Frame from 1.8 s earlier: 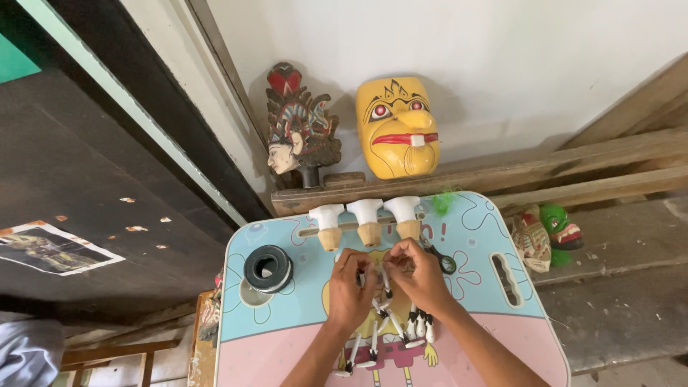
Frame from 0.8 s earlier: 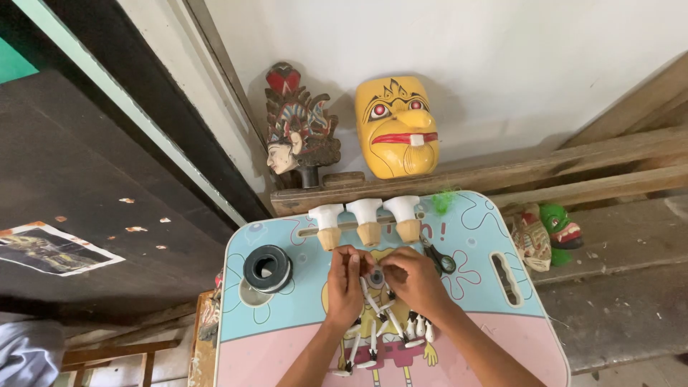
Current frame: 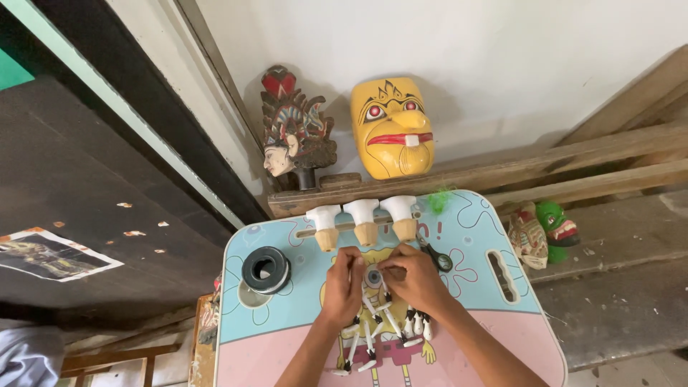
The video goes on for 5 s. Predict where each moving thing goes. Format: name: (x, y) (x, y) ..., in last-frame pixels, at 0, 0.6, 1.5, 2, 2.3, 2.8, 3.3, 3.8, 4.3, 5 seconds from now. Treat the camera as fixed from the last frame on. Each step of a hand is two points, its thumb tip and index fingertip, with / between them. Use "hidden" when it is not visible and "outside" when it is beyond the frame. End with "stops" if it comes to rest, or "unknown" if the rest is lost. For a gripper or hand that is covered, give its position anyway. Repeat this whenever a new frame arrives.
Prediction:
left hand: (358, 260)/(360, 264) (362, 274)/(374, 271) (361, 263)/(368, 263) (353, 259)/(360, 260) (359, 265)/(365, 264) (358, 265)/(364, 264) (372, 265)/(373, 259) stops
right hand: (383, 270)/(374, 267) (384, 274)/(378, 273) (380, 274)/(383, 270) (386, 265)/(384, 260) (385, 267)/(378, 263) (382, 267)/(380, 263) (380, 270)/(380, 259) (378, 272)/(380, 252) (382, 269)/(377, 252) (380, 267)/(378, 266)

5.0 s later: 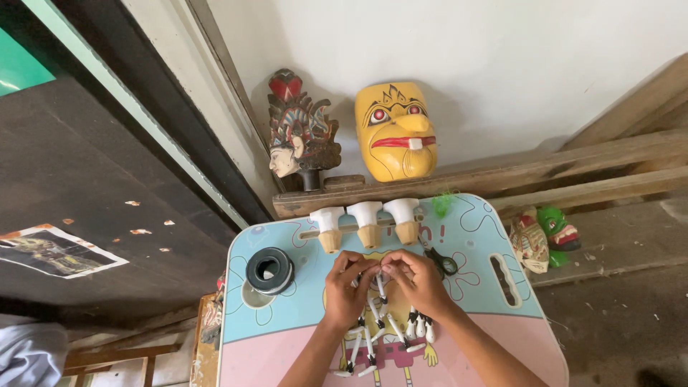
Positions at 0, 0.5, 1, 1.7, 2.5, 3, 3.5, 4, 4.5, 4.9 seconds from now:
white and black jointed puppet arm: (381, 286) (381, 286) (382, 285) (385, 276) (384, 264) (357, 249) (342, 245) (356, 250) (369, 256) (381, 259)
left hand: (377, 267)/(378, 260) (377, 267)/(378, 262) (378, 268)/(380, 262) (391, 283)/(373, 256) (390, 286)/(386, 255) (365, 264)/(353, 240) (351, 256)/(336, 234) (365, 263)/(354, 239) (379, 269)/(370, 245) (389, 278)/(384, 253)
right hand: (384, 268)/(382, 267) (384, 268)/(382, 270) (385, 269)/(387, 271) (398, 265)/(393, 260) (397, 265)/(394, 264) (411, 249)/(407, 244) (424, 239)/(419, 237) (393, 278)/(391, 279) (393, 277)/(392, 271) (390, 263)/(388, 258)

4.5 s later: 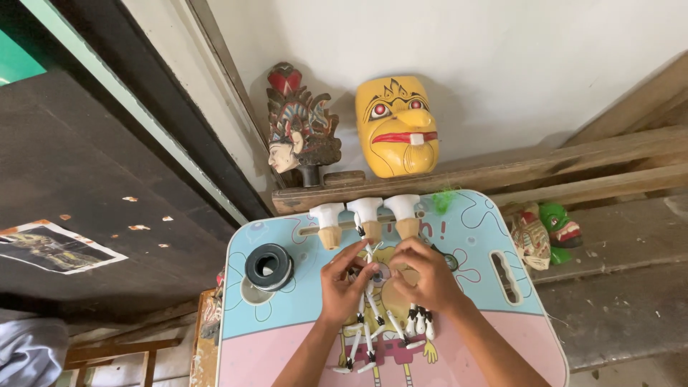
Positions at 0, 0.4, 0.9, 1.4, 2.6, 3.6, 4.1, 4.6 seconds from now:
white and black jointed puppet arm: (369, 253) (380, 255) (373, 254) (366, 255) (356, 248) (346, 247) (354, 248) (353, 248)
black-handled scissors: (447, 258) (447, 258) (447, 258) (447, 258) (443, 244) (383, 289) stops
left hand: (378, 265)/(369, 242) (389, 275)/(383, 249) (379, 268)/(367, 236) (376, 265)/(365, 245) (364, 257)/(358, 244) (353, 253)/(348, 243) (364, 258)/(358, 247) (364, 258)/(357, 247)
right hand: (393, 274)/(392, 268) (390, 260)/(388, 254) (385, 267)/(383, 259) (385, 265)/(383, 258) (450, 255)/(443, 226) (382, 311)/(375, 257) (376, 310)/(373, 255) (373, 309)/(372, 256)

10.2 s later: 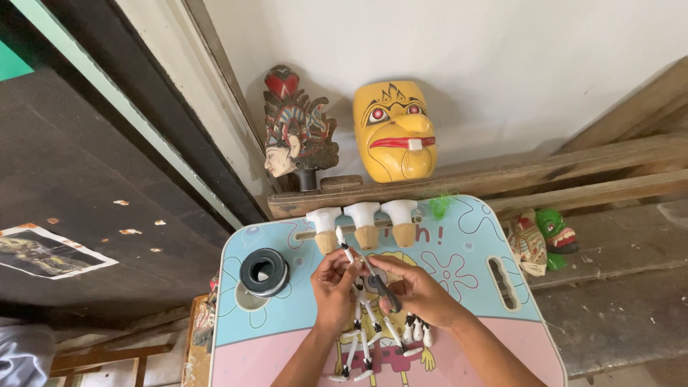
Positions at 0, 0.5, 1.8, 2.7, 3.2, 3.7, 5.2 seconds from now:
white and black jointed puppet arm: (349, 256) (350, 255) (351, 252) (353, 256) (352, 257) (361, 265) (378, 265)
black-handled scissors: (380, 286) (392, 269) (432, 263) (421, 267) (426, 263) stops
left hand: (359, 263)/(355, 255) (361, 263)/(355, 254) (368, 267)/(363, 251) (369, 268)/(365, 254) (366, 266)/(361, 253) (374, 270)/(372, 261) (373, 265)/(369, 250)
right hand: (378, 305)/(368, 259) (382, 283)/(392, 225) (434, 268)/(428, 256) (425, 275)/(422, 261) (384, 278)/(370, 269) (373, 284)/(371, 274) (381, 273)/(379, 271)

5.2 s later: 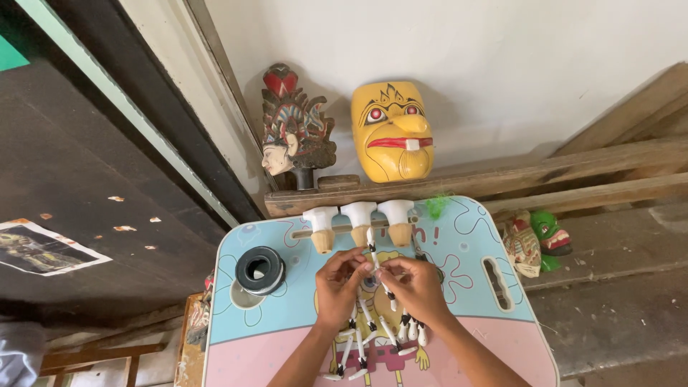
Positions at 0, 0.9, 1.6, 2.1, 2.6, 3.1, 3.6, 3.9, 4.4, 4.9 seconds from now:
left hand: (370, 265)/(365, 250) (361, 259)/(364, 255) (362, 260)/(364, 254) (358, 258)/(362, 255) (358, 259)/(362, 256) (375, 269)/(373, 260) stops
right hand: (378, 273)/(375, 271) (380, 273)/(389, 286) (385, 291)/(381, 284) (380, 300)/(373, 298) (378, 295)/(374, 301) (376, 277)/(374, 270) (386, 266)/(377, 262) (387, 264)/(378, 259) (383, 266)/(376, 262) (383, 268)/(381, 263)

